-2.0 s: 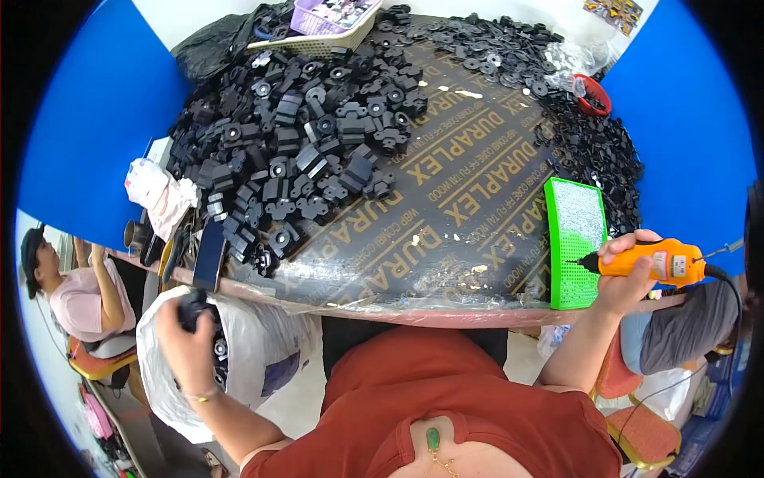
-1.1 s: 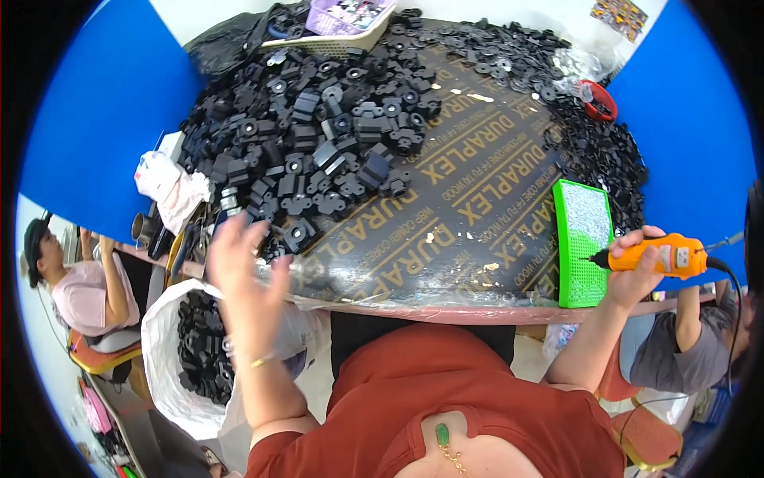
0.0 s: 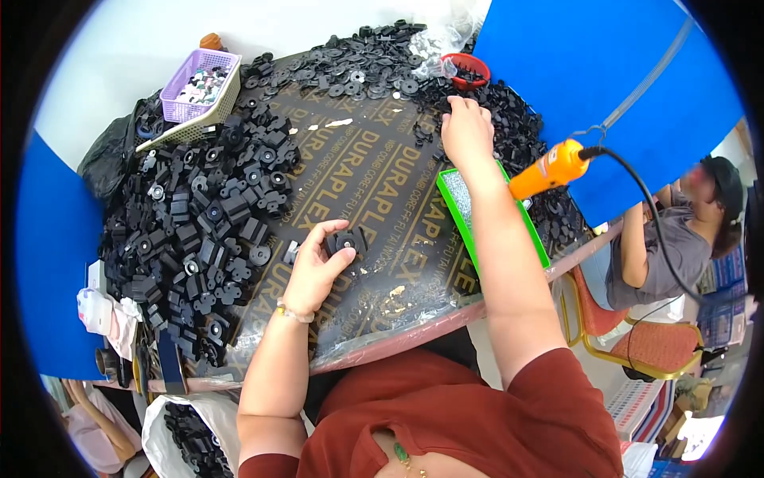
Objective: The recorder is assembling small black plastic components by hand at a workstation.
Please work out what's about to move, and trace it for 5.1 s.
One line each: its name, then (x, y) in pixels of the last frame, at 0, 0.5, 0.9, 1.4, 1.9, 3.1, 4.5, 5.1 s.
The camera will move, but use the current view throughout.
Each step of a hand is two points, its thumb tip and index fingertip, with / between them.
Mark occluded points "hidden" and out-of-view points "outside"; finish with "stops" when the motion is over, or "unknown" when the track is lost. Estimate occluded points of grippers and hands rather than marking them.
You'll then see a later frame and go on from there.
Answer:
black plastic housing: (346, 243) (336, 239) (346, 233) (346, 225) (347, 227) (314, 227) (332, 218) (401, 181)
small black plastic cover: hidden hidden hidden hidden hidden (365, 173) (348, 213) hidden
left hand: (353, 253)/(347, 227) (344, 246)/(326, 225) (339, 240)/(337, 217) (337, 235)/(332, 210) (340, 238)/(332, 212) (288, 219)/(311, 207) (323, 232)/(321, 207) (288, 242)/(273, 210)
right hand: (448, 117)/(452, 101) (430, 151)/(421, 135) (418, 147)/(411, 128) (356, 210)/(346, 203) (363, 219)/(352, 207) (377, 172)/(372, 165) (357, 213)/(354, 210) (405, 194)/(402, 170)

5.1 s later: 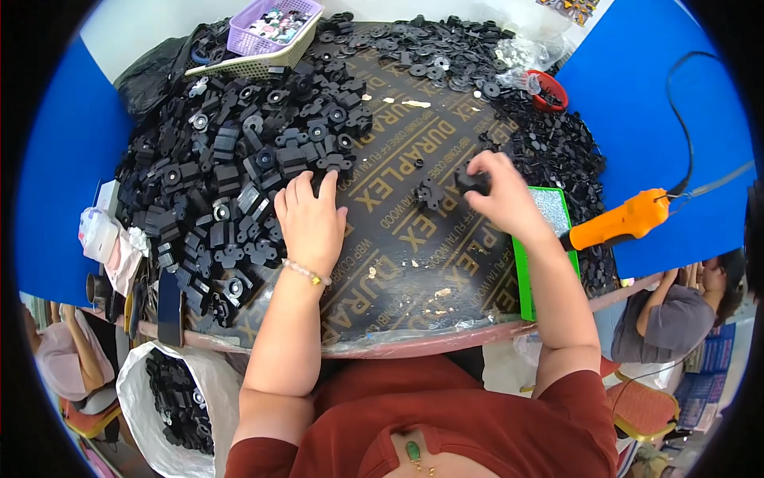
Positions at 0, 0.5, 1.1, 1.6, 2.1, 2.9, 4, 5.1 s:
black plastic housing: (318, 183) (335, 189) (382, 196) (392, 197) (400, 205) (399, 216) (462, 171) (467, 176)
small black plastic cover: hidden hidden (445, 171) (424, 184) (419, 208) hidden hidden hidden
left hand: (337, 210)/(332, 172) (338, 212)/(345, 183) (361, 191)/(377, 184) (389, 213)/(381, 174) (403, 228)/(381, 176) (422, 250)/(393, 180) (353, 205)/(354, 167) (279, 196)/(250, 172)
right hand: (473, 195)/(477, 171) (470, 184)/(461, 168) (453, 174)/(450, 154) (434, 191)/(437, 168) (419, 214)/(415, 189) (413, 224)/(401, 185) (474, 173)/(461, 158) (319, 236)/(315, 228)

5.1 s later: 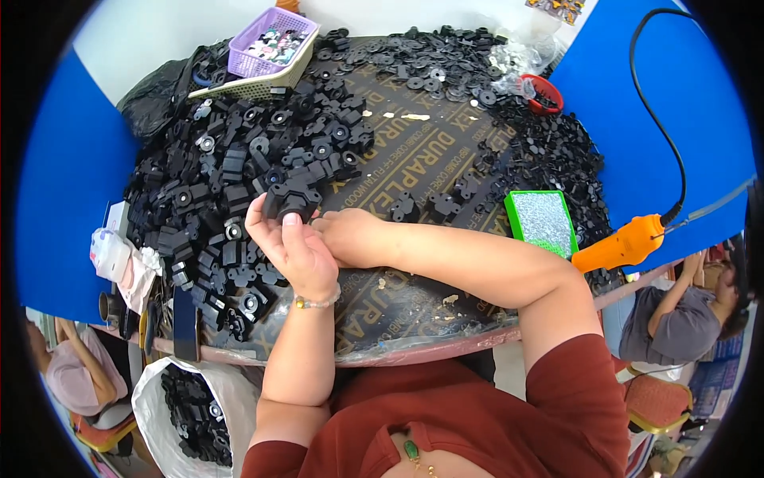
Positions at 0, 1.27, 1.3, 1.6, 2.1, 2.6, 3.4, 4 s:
black plastic housing: (291, 201) (389, 201) (388, 201) (383, 199) (384, 201) (435, 138) (423, 186) (434, 176)
black plastic housing: hidden hidden hidden hidden hidden hidden (337, 204) (368, 206)
left hand: (289, 215)/(260, 193) (388, 222)/(370, 192) (389, 223)/(371, 192) (386, 223)/(364, 196) (386, 223)/(367, 195) (356, 199)/(331, 162) (338, 219)/(333, 185) (351, 200)/(370, 195)
right hand: (329, 250)/(324, 243) (408, 182)/(408, 171) (405, 184)/(404, 173) (401, 187)/(399, 181) (401, 192)/(403, 186) (448, 155)/(441, 118) (433, 181)/(421, 169) (468, 144)/(480, 136)

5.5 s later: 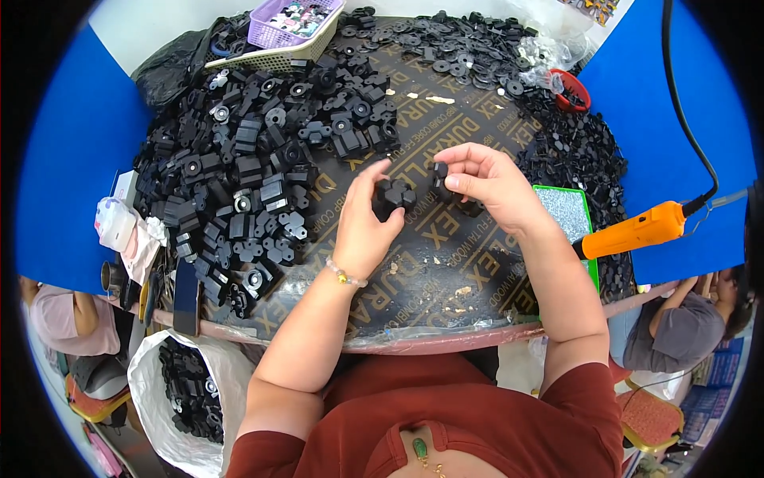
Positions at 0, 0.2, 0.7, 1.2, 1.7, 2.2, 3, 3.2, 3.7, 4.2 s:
black plastic housing: (393, 198) (407, 201) (419, 177) stops
black plastic housing: hidden hidden hidden (397, 135) (417, 205) (410, 205) (427, 209) (423, 206) (443, 238) (418, 220)
small black plastic cover: (442, 180) (470, 153) (519, 171) (524, 215) (441, 211) (450, 213) (447, 219) (443, 210) hidden hidden
left hand: (394, 203)/(386, 167) (397, 195)/(403, 181) (414, 170)/(402, 168) (406, 158)/(397, 122) (414, 209)/(407, 174) (406, 204)/(414, 182) (416, 210)/(425, 187) (413, 208)/(420, 184) (433, 229)/(426, 207) (353, 158)/(357, 141)
right hand: (447, 179)/(437, 160) (474, 153)/(465, 134) (522, 175)/(516, 154) (532, 214)/(523, 183) (449, 211)/(445, 183) (461, 211)/(454, 185) (450, 226)/(448, 198) (435, 236)/(448, 184) (427, 267)/(434, 211) (420, 245)/(411, 230)

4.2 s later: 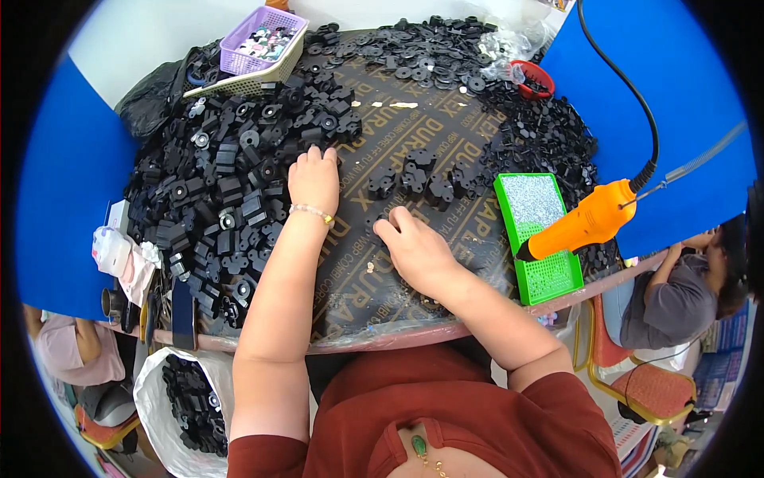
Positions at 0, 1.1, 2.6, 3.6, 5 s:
black plastic housing: (388, 220) hidden (390, 203) stops
black plastic housing: hidden (377, 216) (426, 199) stops
black plastic housing: hidden hidden (329, 178) (353, 182) (375, 189)
left hand: (325, 169)/(328, 153) (399, 234)/(392, 194) (340, 198)/(340, 176) (350, 188)/(338, 170) (382, 211)/(373, 177)
right hand: (393, 243)/(382, 230) (441, 147)/(439, 139) (434, 217)/(436, 200) (481, 189)/(482, 165) (416, 175)/(416, 168)

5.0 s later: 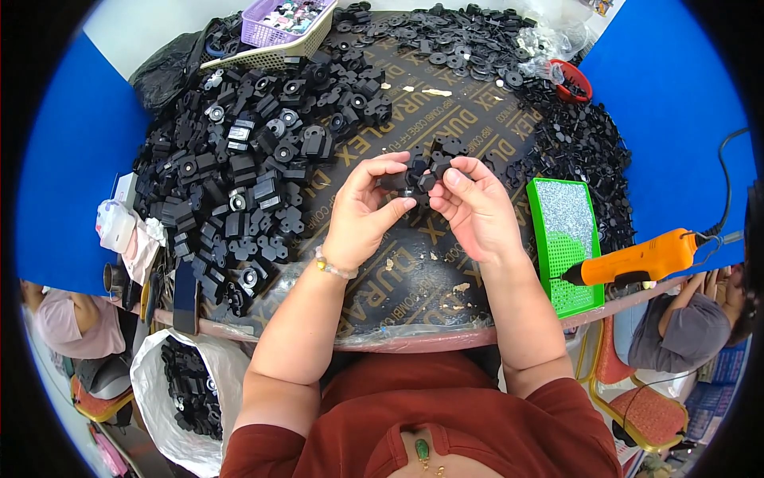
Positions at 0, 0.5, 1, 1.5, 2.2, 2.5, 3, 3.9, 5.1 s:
black plastic housing: (403, 179) (417, 184) (423, 194) (499, 208) (476, 197) hidden hidden hidden hidden
black plastic housing: hidden hidden hidden (330, 152) (385, 165) (394, 175) (397, 181) (410, 196) (419, 192)
small black plastic cover: hidden hidden hidden hidden hidden (452, 154) (420, 193) (423, 200) hidden
left hand: (411, 205)/(405, 167) (419, 214)/(407, 172) (417, 219)/(413, 177) (339, 169)/(346, 143) (384, 169)/(376, 144) (385, 170)/(390, 153) (382, 171)/(389, 154) (399, 187)/(411, 167) (426, 214)/(397, 152)
right hand: (453, 170)/(453, 163) (449, 174)/(451, 174) (444, 192)/(433, 161) (501, 228)/(512, 198) (520, 169)/(519, 162) (469, 168)/(462, 154) (440, 196)/(429, 180) (422, 232)/(421, 177) (432, 222)/(428, 173)

